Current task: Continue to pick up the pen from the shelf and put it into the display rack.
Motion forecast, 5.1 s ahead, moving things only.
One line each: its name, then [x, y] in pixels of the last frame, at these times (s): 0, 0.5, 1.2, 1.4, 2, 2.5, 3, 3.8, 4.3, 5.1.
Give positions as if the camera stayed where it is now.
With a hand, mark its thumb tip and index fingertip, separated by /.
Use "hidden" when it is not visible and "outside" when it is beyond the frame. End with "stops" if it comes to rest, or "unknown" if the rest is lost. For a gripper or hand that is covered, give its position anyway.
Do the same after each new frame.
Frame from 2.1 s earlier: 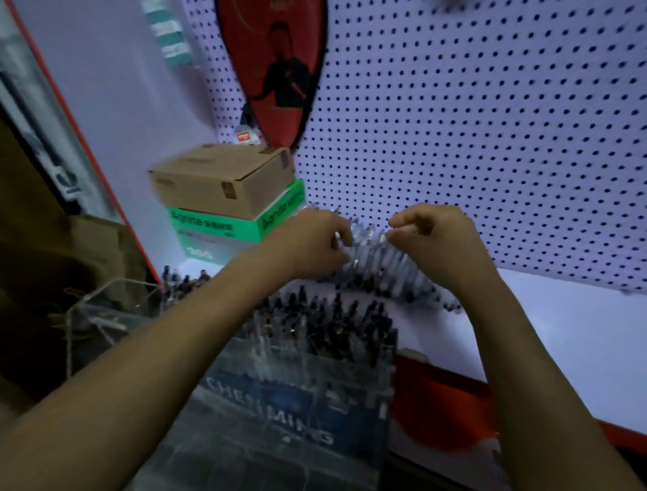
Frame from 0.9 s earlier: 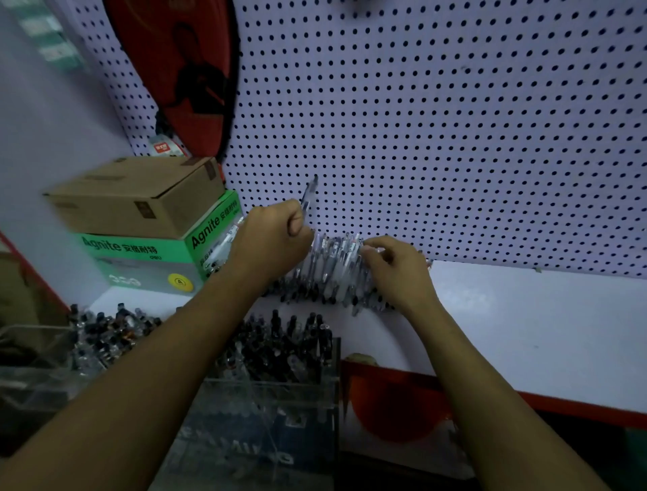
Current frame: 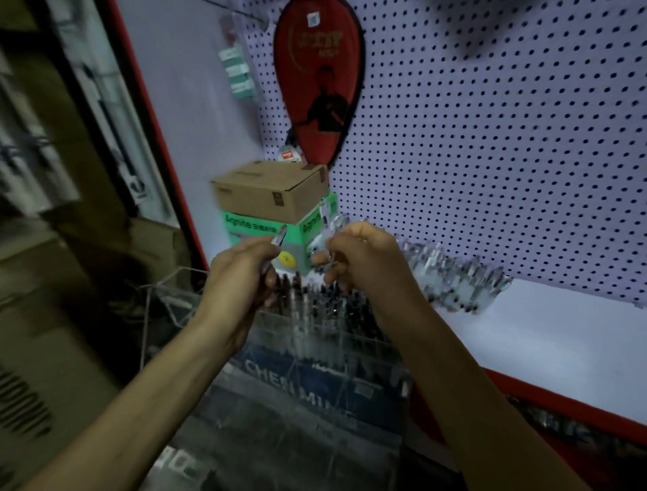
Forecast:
clear pen with black clip: [276, 243] [154, 260] [182, 268] [176, 264] [196, 263] [204, 268] [209, 270] hidden hidden hidden
clear retractable pen: [328, 228] [233, 219] [215, 261] [212, 269] [214, 268] hidden hidden hidden hidden hidden
left hand: [274, 246]/[283, 245] [173, 268]/[186, 272] [201, 272]/[184, 283] [184, 263]/[184, 262] [199, 264]/[198, 261] [211, 275]/[207, 272] [208, 282]/[215, 287] [382, 256]/[389, 259] [410, 305]/[432, 263] [416, 231]/[408, 232]
right hand: [329, 240]/[331, 246] [206, 243]/[205, 247] [211, 253]/[217, 260] [209, 241]/[213, 259] [206, 252]/[205, 256] [221, 273]/[212, 269] [261, 256]/[257, 251] [431, 253]/[425, 254] [478, 278]/[476, 283] [435, 276]/[446, 270]

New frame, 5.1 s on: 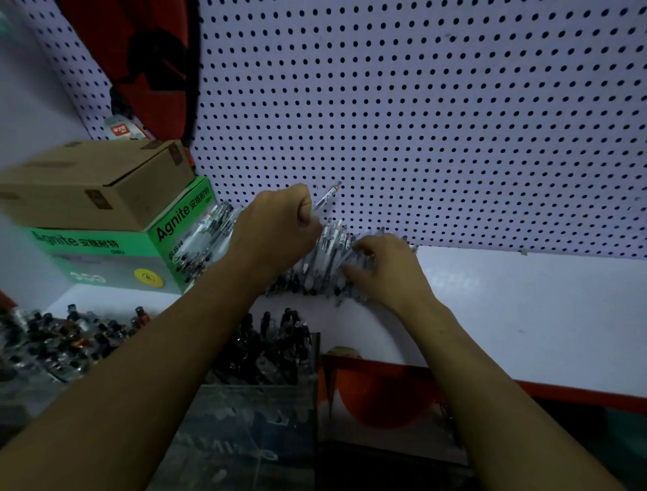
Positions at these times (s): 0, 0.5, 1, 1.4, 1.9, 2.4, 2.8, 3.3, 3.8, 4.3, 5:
clear pen with black clip: [321, 202] [312, 212] [311, 215] [307, 215] [305, 219] [269, 194] [92, 257] outside outside outside outside
clear pen with purple top: hidden hidden hidden hidden hidden [342, 232] [239, 223] outside outside outside outside
left hand: [309, 216]/[297, 221] [305, 223]/[293, 221] [305, 224]/[294, 222] [304, 221]/[293, 217] [303, 225]/[298, 222] [263, 190]/[269, 199] [109, 261]/[148, 262] outside outside outside outside
right hand: [342, 265]/[354, 253] [354, 240]/[355, 264] [326, 266]/[344, 256] [336, 244]/[338, 228] [379, 248]/[373, 260] [343, 235]/[338, 232] [228, 199]/[207, 236] outside outside outside outside

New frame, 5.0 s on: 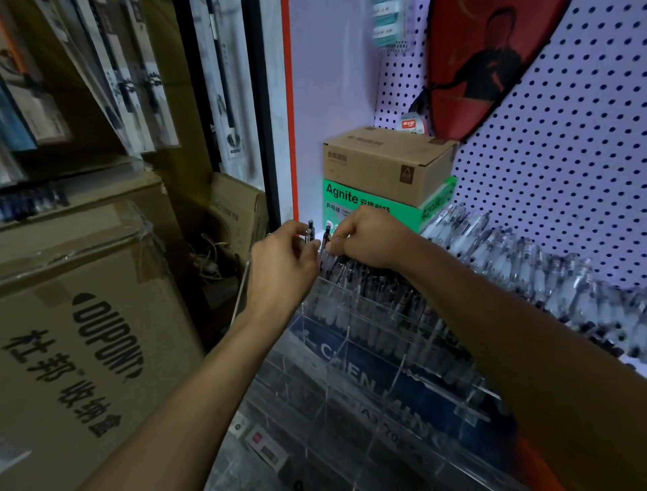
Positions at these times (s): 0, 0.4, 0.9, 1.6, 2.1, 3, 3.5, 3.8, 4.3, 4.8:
clear pen with black clip: [309, 236] [324, 246] hidden hidden hidden hidden hidden hidden hidden hidden
clear pen with purple top: [326, 243] [335, 254] hidden hidden hidden hidden hidden hidden hidden hidden
clear pen with white grip: hidden hidden hidden hidden hidden hidden hidden [584, 261] [585, 238] [535, 220]
dark pen with white label: hidden hidden hidden hidden hidden hidden hidden hidden outside [631, 258]
left hand: [315, 239]/[309, 230] [319, 255]/[321, 257] [319, 274]/[331, 227] [311, 271]/[338, 237] [320, 241]/[341, 214] [563, 307]/[572, 276] [563, 283]/[576, 269] [564, 257]/[571, 254] [578, 241]/[570, 235] [536, 215]/[557, 223]
right hand: [326, 243]/[327, 245] [335, 255]/[350, 227] [339, 236]/[342, 229] [346, 259]/[345, 239] [415, 235]/[407, 225] outside [581, 322]/[597, 297] [600, 308]/[608, 295] outside [646, 262]/[620, 274]

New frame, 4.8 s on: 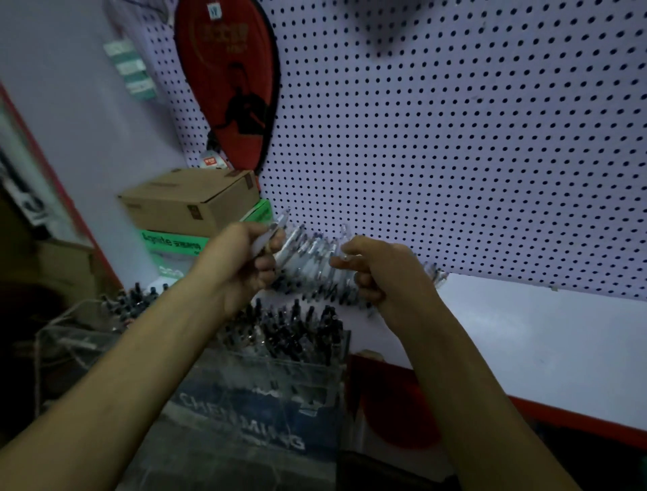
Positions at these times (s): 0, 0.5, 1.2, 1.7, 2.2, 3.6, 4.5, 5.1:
clear pen with white grip: [269, 235] [98, 292] [98, 303] [94, 304] [90, 306] hidden hidden hidden
dark pen with white label: [345, 246] [223, 263] [90, 253] [111, 271] [115, 292] hidden hidden hidden
left hand: [272, 230]/[283, 234] [98, 301]/[116, 299] [99, 324]/[98, 325] [90, 318]/[94, 316] [89, 308]/[95, 296] [97, 345]/[106, 288] [202, 272]/[213, 267] [352, 272]/[354, 268]
right hand: [346, 248]/[349, 259] [180, 289]/[188, 295] [85, 282]/[105, 285] [106, 307]/[116, 299] [112, 307]/[129, 304] [133, 331]/[134, 283] [266, 257]/[258, 253] [415, 271]/[405, 274]

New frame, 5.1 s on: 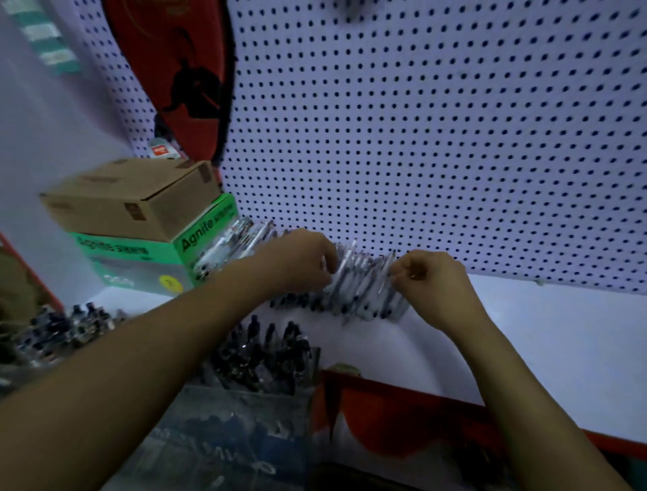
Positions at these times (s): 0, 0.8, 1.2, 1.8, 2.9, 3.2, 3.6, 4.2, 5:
clear pen with black top: hidden [330, 240] [337, 233] [261, 227] outside outside outside [8, 323] hidden
clear pen with dark clip: hidden hidden [406, 268] [332, 226] [24, 281] [41, 292] [47, 289] [34, 323] hidden
left hand: [330, 274]/[332, 270] [339, 254]/[327, 245] [334, 251]/[325, 252] [266, 222]/[262, 228] outside outside outside [6, 319]/[2, 314] outside
right hand: [399, 272]/[388, 275] [375, 300]/[389, 271] [411, 254]/[399, 269] [316, 244]/[311, 245] outside/[26, 300] [26, 330]/[46, 312] [13, 308]/[49, 292] [14, 322]/[42, 316] [63, 318]/[57, 304]

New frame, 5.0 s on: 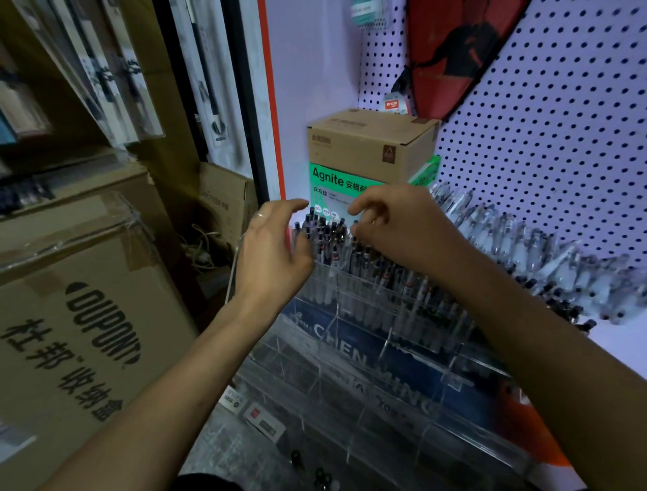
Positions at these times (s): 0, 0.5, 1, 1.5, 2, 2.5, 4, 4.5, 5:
clear pen with white grip: hidden hidden hidden outside outside outside [278, 234] [304, 244] hidden
left hand: [302, 231]/[304, 200] [534, 259]/[535, 255] outside/[638, 315] outside outside/[643, 315] outside [263, 232]/[279, 219] [471, 229]/[478, 227] [643, 260]/[640, 266]
right hand: [357, 224]/[350, 213] [614, 240]/[613, 238] outside outside outside outside [339, 195]/[326, 194] [544, 220]/[541, 214] outside

